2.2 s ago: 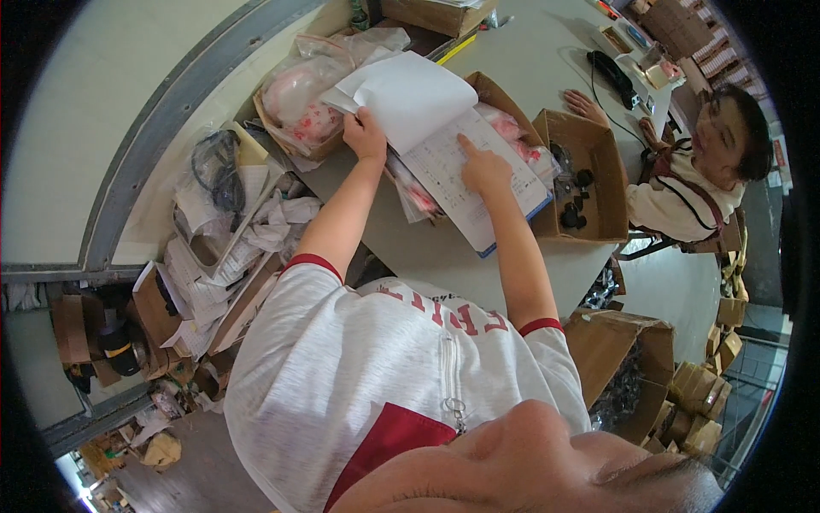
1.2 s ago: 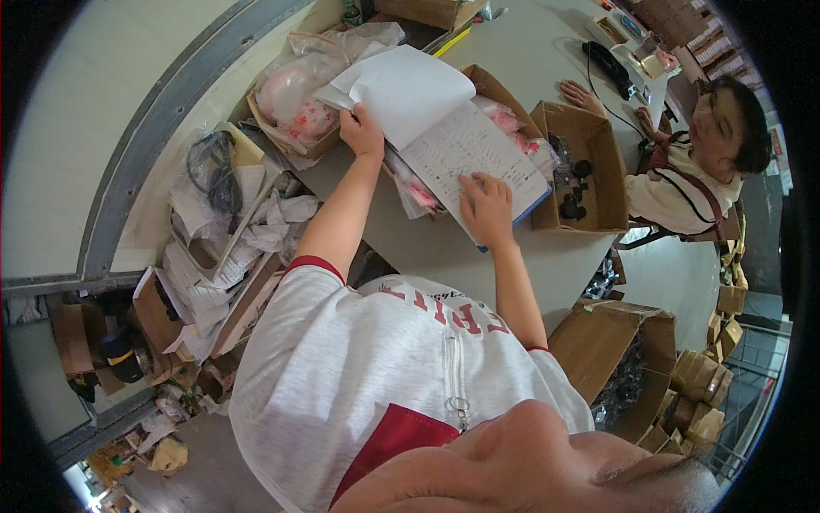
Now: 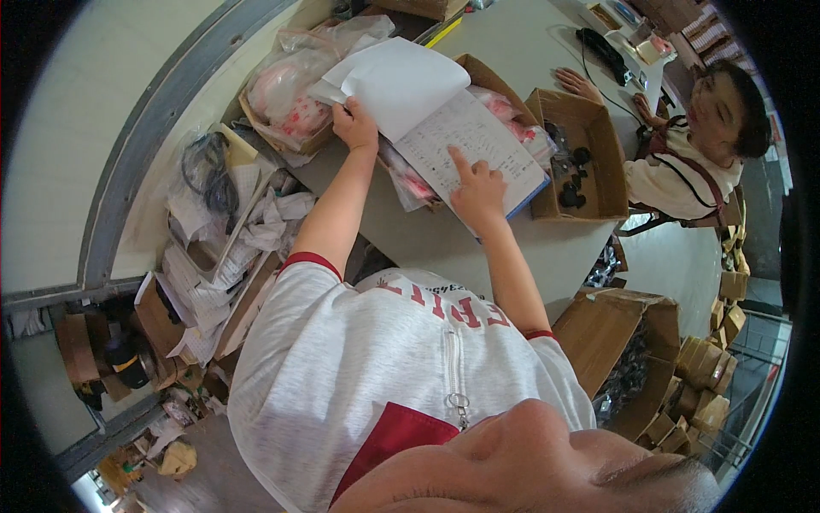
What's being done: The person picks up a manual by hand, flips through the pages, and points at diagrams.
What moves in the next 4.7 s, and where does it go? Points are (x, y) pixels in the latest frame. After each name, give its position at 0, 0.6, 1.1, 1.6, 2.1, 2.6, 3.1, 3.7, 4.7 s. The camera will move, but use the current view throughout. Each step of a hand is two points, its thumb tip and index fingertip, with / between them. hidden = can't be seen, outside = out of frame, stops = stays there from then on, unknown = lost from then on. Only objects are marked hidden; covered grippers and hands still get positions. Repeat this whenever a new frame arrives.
right hand: (460, 190)/(454, 154) (436, 181)/(427, 162) (447, 236)/(442, 209) (454, 253)/(452, 230) (455, 245)/(456, 224) (456, 243)/(456, 223) (454, 244)/(456, 224) (454, 244)/(457, 225) (449, 248)/(451, 230)

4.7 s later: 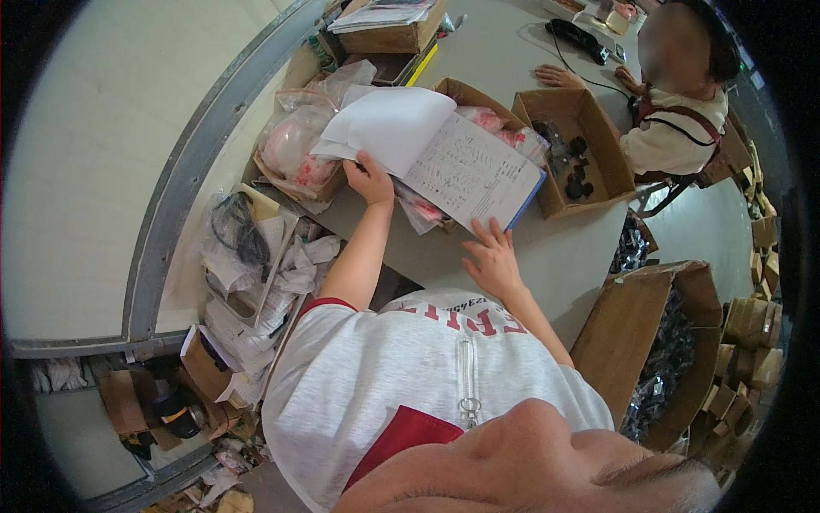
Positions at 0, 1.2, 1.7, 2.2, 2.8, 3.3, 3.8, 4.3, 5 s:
blue clipboard with manual pages: (450, 158) (463, 169) (463, 169) (462, 170) (462, 167) (458, 168) (456, 169) (459, 170) (464, 171)
left hand: (362, 149)/(354, 143) (434, 197)/(431, 194) (447, 207)/(410, 173) (442, 208)/(400, 172) (442, 207)/(404, 171) (455, 226)/(451, 200) (356, 151)/(358, 147) (431, 182)/(428, 183) (429, 186)/(429, 187)
right hand: (468, 262)/(467, 245) (506, 232)/(517, 196) (498, 234)/(496, 208) (512, 221)/(517, 198) (485, 223)/(484, 200) (502, 215)/(514, 193) (501, 219)/(503, 208) (502, 220)/(500, 215) (532, 205)/(508, 207)

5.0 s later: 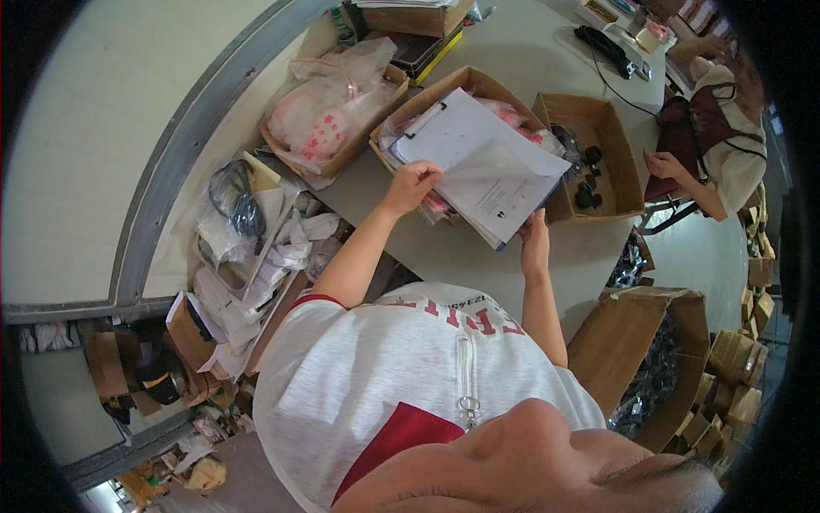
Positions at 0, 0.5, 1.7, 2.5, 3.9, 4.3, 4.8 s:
left hand: (439, 175)/(439, 175) (443, 191)/(445, 185) (456, 193)/(456, 186) (401, 149)/(406, 142) (407, 152)/(408, 140) (411, 154)/(413, 143) (414, 155)/(410, 138)
right hand: (542, 210)/(516, 208) (530, 213)/(518, 214) (478, 250)/(486, 207) (493, 249)/(508, 229) (450, 286)/(451, 270) (466, 266)/(463, 251) (510, 208)/(525, 189)

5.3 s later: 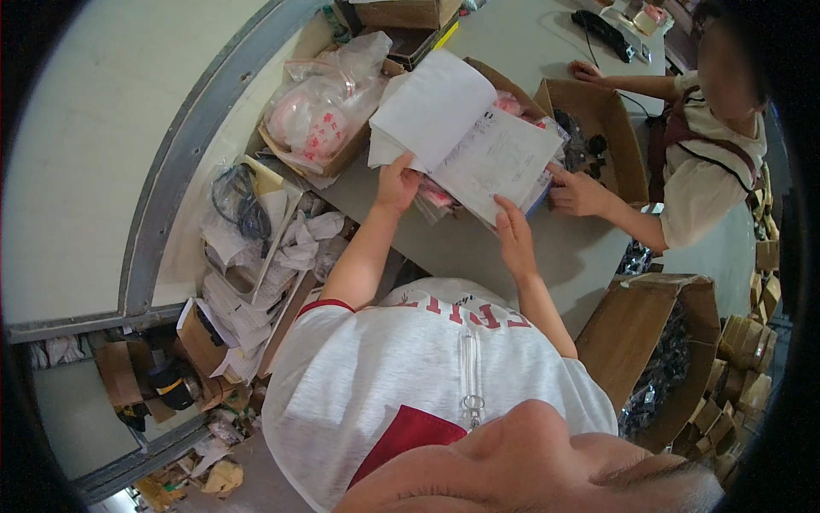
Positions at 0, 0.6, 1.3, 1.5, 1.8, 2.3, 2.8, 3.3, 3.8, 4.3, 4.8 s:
left hand: (405, 153)/(406, 137) (417, 153)/(416, 133) (419, 149)/(421, 138) (416, 148)/(417, 135) (409, 151)/(413, 137) (421, 151)/(418, 133) (420, 150)/(414, 132) stops
right hand: (500, 213)/(498, 198) (468, 226)/(479, 189) (472, 229)/(485, 195) (508, 207)/(497, 197) (503, 209)/(497, 200) (494, 211)/(497, 197) (498, 216)/(495, 201) (491, 217)/(490, 205) (490, 202)/(495, 191) (495, 195)/(499, 178) (488, 204)/(496, 170)

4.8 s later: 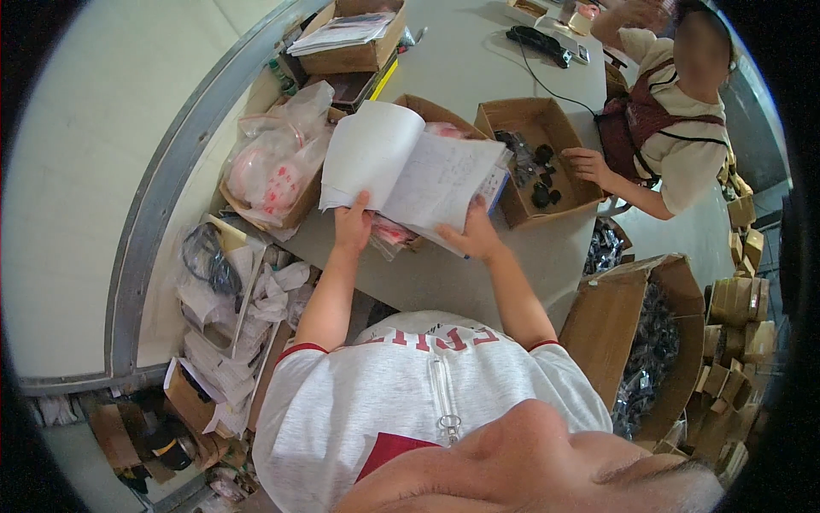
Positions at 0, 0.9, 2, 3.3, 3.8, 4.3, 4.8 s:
blue clipboard with manual pages: (420, 177) (416, 173) (433, 189) stops
left hand: (365, 192)/(358, 177) (349, 181)/(354, 174) (406, 185)/(404, 171) (374, 177)/(379, 179) stops
right hand: (442, 231)/(446, 198) (449, 215)/(447, 225) (448, 236)/(449, 240) (325, 456)/(331, 433) (317, 431)/(326, 415) (309, 444)/(315, 426) (323, 442)/(332, 420)

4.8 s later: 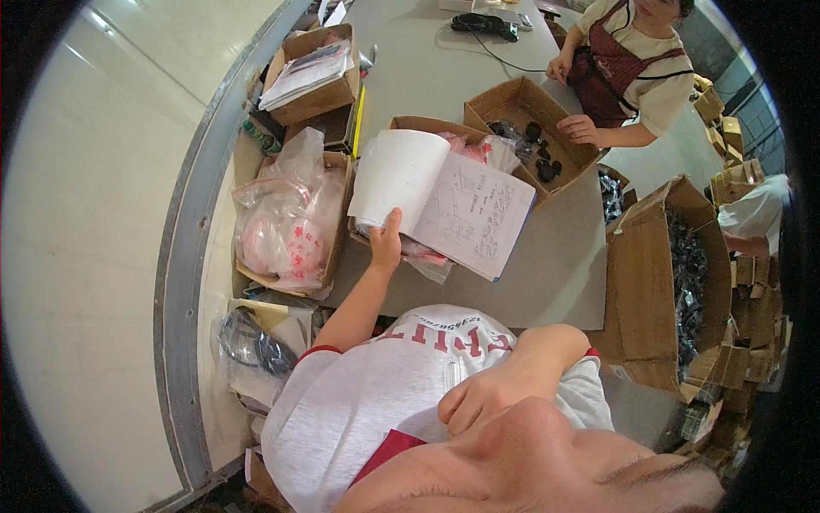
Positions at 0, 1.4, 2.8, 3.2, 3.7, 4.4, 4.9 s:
blue clipboard with manual pages: (452, 205) (444, 205) (431, 215) stops
left hand: (396, 209)/(401, 207) (368, 190)/(365, 180) (362, 207)/(350, 191) (378, 210)/(364, 192) (386, 207)/(372, 193) (391, 211)/(386, 200) (402, 223)/(374, 191)
right hand: (504, 468)/(493, 447) (490, 275)/(495, 255) (460, 295)/(466, 272) stops

